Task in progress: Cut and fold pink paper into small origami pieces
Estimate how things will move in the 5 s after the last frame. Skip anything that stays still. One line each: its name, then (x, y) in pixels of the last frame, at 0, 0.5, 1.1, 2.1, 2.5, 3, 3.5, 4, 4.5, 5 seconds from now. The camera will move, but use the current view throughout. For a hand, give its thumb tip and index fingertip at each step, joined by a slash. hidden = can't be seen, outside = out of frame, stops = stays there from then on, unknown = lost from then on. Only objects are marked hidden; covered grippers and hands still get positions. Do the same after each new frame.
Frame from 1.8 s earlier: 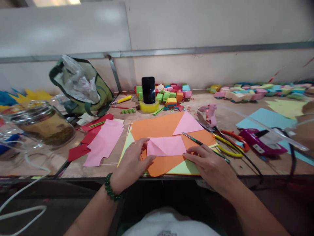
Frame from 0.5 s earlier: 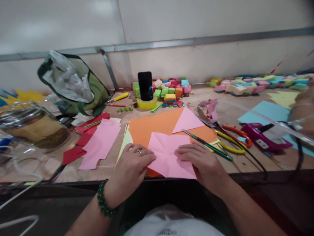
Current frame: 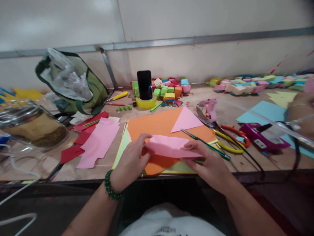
pink origami paper square: (171, 147) (170, 145) (171, 146) (166, 151) (164, 147) (165, 147) (164, 142) (158, 143) (156, 146) (156, 145)
left hand: (148, 152)/(152, 139) (160, 156)/(170, 151) (159, 145)/(157, 127) (145, 160)/(149, 162) (149, 156)/(160, 148) (147, 153)/(148, 143) (153, 154)/(162, 155) (159, 178)/(157, 163) (158, 175)/(156, 166) (159, 176)/(153, 173)
right hand: (186, 157)/(185, 148) (182, 155)/(175, 153) (199, 157)/(189, 160) (187, 161)/(181, 160) (185, 157)/(174, 154) (201, 160)/(188, 161) (185, 155)/(175, 149) (171, 155)/(169, 157) (164, 148)/(170, 150) (164, 148)/(169, 150)

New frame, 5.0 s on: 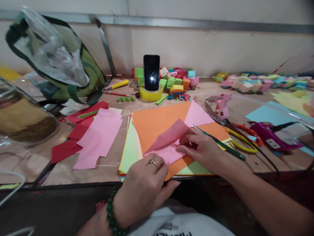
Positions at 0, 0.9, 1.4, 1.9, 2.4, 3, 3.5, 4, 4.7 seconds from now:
pink origami paper square: (168, 144) (168, 142) (167, 138) (173, 137) (170, 140) (169, 137) (172, 136) (177, 140) (176, 135)
left hand: (177, 180)/(167, 175) (179, 174)/(177, 166) (183, 177)/(179, 168) (183, 182)/(179, 170) (179, 189)/(178, 164) (182, 187)/(178, 169) (183, 161)/(177, 158) unknown
right hand: (177, 146)/(182, 148) (180, 146)/(184, 150) (180, 153)/(182, 140) (197, 145)/(191, 142) (181, 155)/(177, 145) (180, 152)/(175, 154) (202, 149)/(195, 145) (199, 160)/(190, 152) (187, 146)/(188, 150)

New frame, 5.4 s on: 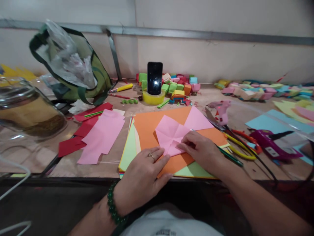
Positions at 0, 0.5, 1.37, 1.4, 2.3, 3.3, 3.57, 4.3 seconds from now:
left hand: (171, 173)/(170, 156) (169, 170)/(170, 157) (169, 171)/(169, 160) (169, 171)/(169, 160) (176, 154)/(176, 157) (161, 163)/(166, 156) (162, 165)/(165, 161) (160, 163)/(167, 158)
right hand: (179, 144)/(185, 148) (178, 144)/(185, 148) (193, 145)/(189, 141) (194, 145)/(190, 140) (202, 155)/(192, 152) (184, 160)/(177, 160) (175, 145)/(178, 149) (170, 140)/(176, 144)

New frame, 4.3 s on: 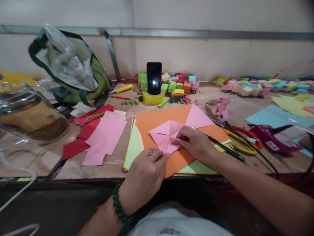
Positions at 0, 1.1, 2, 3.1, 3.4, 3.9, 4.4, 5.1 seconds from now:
pink origami paper square: (167, 136) (169, 136) (179, 140) (173, 143) (171, 143) (171, 142) (171, 142) (174, 142)
left hand: (164, 161)/(171, 156) (164, 162)/(169, 162) (167, 151)/(168, 157) (182, 184)/(172, 159) (180, 184)/(172, 164) (179, 178)/(175, 165) (178, 180)/(175, 168) (179, 175)/(174, 171)
right hand: (172, 139)/(179, 142) (184, 139)/(185, 134) (200, 148)/(186, 143) (181, 146)/(185, 150) (177, 147)/(183, 149) (177, 147)/(183, 148) (177, 146)/(183, 149) (190, 147)/(189, 136)

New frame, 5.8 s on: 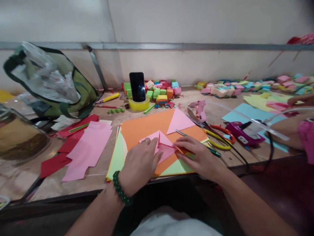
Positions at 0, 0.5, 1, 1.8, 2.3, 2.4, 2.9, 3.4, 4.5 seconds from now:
left hand: (159, 151)/(157, 144) (159, 147)/(154, 150) (158, 148)/(158, 144) (164, 154)/(167, 153) (172, 173)/(171, 157) (175, 176)/(171, 156) (180, 196)/(166, 163) (178, 196)/(166, 167) (162, 178)/(160, 170)
right hand: (180, 153)/(174, 148) (184, 150)/(170, 148) (184, 149)/(173, 146) (183, 155)/(173, 153) (187, 154)/(176, 153) (187, 154)/(175, 153) (185, 153)/(175, 154) (190, 156)/(171, 153) (191, 156)/(177, 154)

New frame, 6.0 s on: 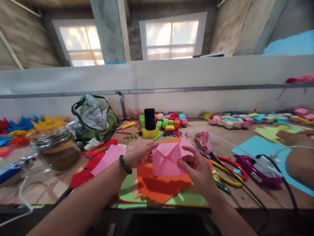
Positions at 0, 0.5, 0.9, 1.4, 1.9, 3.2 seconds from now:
pink origami paper square: (167, 159) (163, 148) (158, 148) (163, 150) (169, 183) (170, 191)
left hand: (160, 145)/(162, 146) (163, 137)/(164, 143) (158, 141)/(158, 145) (164, 149)/(167, 148) (168, 164)/(166, 172) (171, 168)/(162, 173)
right hand: (178, 161)/(182, 150) (167, 142)/(169, 134) (171, 158)/(175, 146) (174, 159)/(178, 148) (173, 166)/(172, 151) (173, 168)/(174, 156)

